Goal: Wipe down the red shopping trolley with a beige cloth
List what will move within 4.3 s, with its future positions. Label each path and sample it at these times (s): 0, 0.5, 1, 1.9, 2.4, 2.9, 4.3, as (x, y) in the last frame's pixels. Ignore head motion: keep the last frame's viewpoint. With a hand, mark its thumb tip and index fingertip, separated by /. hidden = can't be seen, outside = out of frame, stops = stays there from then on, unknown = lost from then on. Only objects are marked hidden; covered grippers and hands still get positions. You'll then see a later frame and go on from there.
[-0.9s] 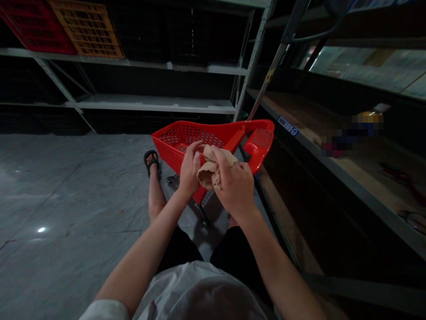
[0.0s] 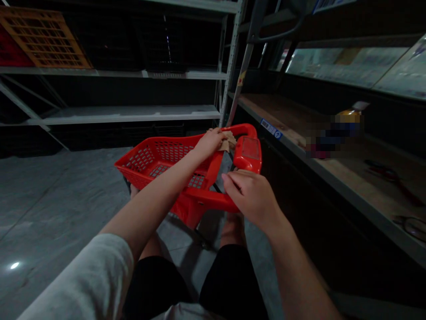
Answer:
beige cloth: (227, 142) (224, 159) (218, 180) (218, 180) (216, 178) (200, 216) (212, 201)
left hand: (220, 142)/(228, 140) (216, 157)/(225, 158) (225, 193)/(225, 173) (209, 192)/(218, 176) (208, 190)/(215, 176) (198, 223)/(206, 217) (214, 187)/(216, 172)
right hand: (223, 176)/(226, 192) (228, 162)/(229, 175) (226, 162)/(225, 165) (234, 158)/(231, 155) (222, 167)/(227, 166) (218, 164)/(224, 164) (219, 175)/(225, 180)

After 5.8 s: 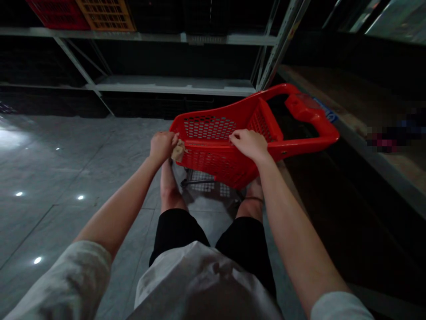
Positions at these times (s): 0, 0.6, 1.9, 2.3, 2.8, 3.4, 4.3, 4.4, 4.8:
red shopping trolley: (233, 142) (234, 140) (227, 148) stops
beige cloth: (178, 150) (223, 152) (237, 184) (263, 166) (238, 188) (229, 189) (220, 185) (225, 173) (220, 188)
left hand: (177, 135)/(174, 143) (222, 135)/(221, 142) (220, 161)/(208, 163) stops
right hand: (233, 135)/(233, 141) (223, 148)/(224, 142) (229, 189)/(227, 185) (255, 167)/(256, 161) (233, 190)/(232, 186) (225, 193)/(221, 190) (224, 185)/(219, 181) (227, 175)/(224, 169) (217, 192)/(214, 192)

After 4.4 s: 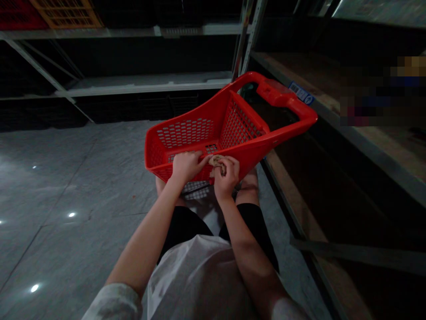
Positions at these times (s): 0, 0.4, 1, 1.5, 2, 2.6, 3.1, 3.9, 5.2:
red shopping trolley: (216, 139) (217, 139) (217, 139) (217, 137) (213, 135) (211, 134) (210, 133) (211, 131) (208, 134)
beige cloth: (218, 164) (216, 181) (246, 157) (231, 183) (233, 155) (220, 154) (207, 178) (202, 174) (204, 188)
left hand: (210, 155)/(199, 160) (212, 155)/(199, 160) (212, 155)/(198, 161) (214, 151)/(199, 157) (199, 156)/(194, 163) (200, 161)/(193, 174) (200, 158)/(195, 171) (196, 156)/(195, 164) (198, 170)/(193, 178)
right hand: (220, 166)/(217, 161) (214, 185)/(210, 185) (242, 162)/(243, 159) (229, 183)/(230, 181) (228, 161)/(234, 154) (219, 159)/(220, 155) (209, 176)/(211, 173) (204, 170)/(206, 167) (204, 188)/(208, 189)

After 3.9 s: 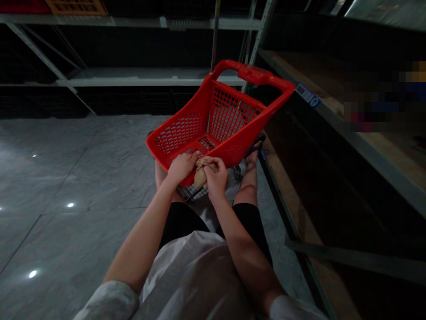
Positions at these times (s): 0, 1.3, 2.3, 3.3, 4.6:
beige cloth: (202, 172) (203, 185) (213, 189) (216, 177) (202, 164)
left hand: (197, 153)/(196, 161) (198, 167)/(193, 175) (205, 158)/(200, 167) (201, 154)/(197, 162) (195, 160)/(198, 162)
right hand: (204, 168)/(207, 165) (203, 186)/(208, 187) (213, 186)/(220, 181) (216, 183)/(215, 178) (206, 169)/(196, 160)

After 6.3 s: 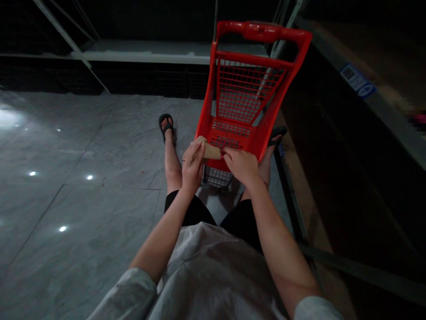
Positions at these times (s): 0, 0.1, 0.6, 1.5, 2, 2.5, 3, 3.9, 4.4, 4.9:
red shopping trolley: (240, 108) (240, 105) (237, 108) (240, 112) (243, 108) (244, 113) (245, 111) (255, 116) (256, 109) (245, 112)
beige cloth: (207, 150) (204, 146) (206, 149) (208, 168) (226, 168) (203, 143) (207, 119) (218, 127) (220, 129) (221, 130)
left hand: (203, 155)/(205, 142) (199, 161)/(200, 151) (211, 162)/(213, 159) (207, 169)/(208, 167) (228, 177)/(232, 177) (202, 138)/(193, 119) (208, 114)/(203, 98) (221, 111)/(223, 86) unknown
right hand: (226, 152)/(221, 153) (225, 153)/(221, 154) (228, 152)/(220, 154) (232, 148)/(222, 153) (234, 149)/(226, 156) (224, 154)/(219, 158) (222, 157)/(216, 157) (229, 154)/(223, 154) (222, 146)/(220, 154) (235, 151)/(234, 159)

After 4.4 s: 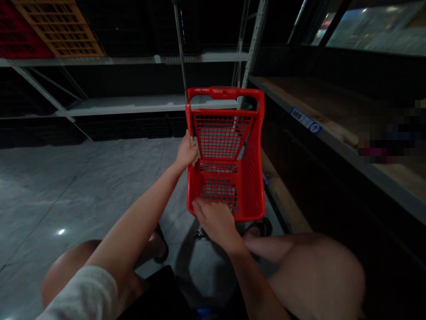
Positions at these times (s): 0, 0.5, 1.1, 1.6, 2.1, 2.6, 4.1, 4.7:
red shopping trolley: (224, 158) (214, 161) (200, 159) (193, 150) (193, 145) (192, 144) (189, 158) (190, 159)
beige cloth: (193, 178) (195, 180) (174, 154) (234, 183) (218, 159) (223, 161) (244, 180) (243, 185)
right hand: (194, 202)/(196, 209) (211, 203)/(213, 210) (242, 179)/(242, 186) (244, 163)/(241, 168) (243, 157)/(236, 158) (218, 162)/(217, 146) (242, 180)/(244, 173) (238, 185)/(241, 179)

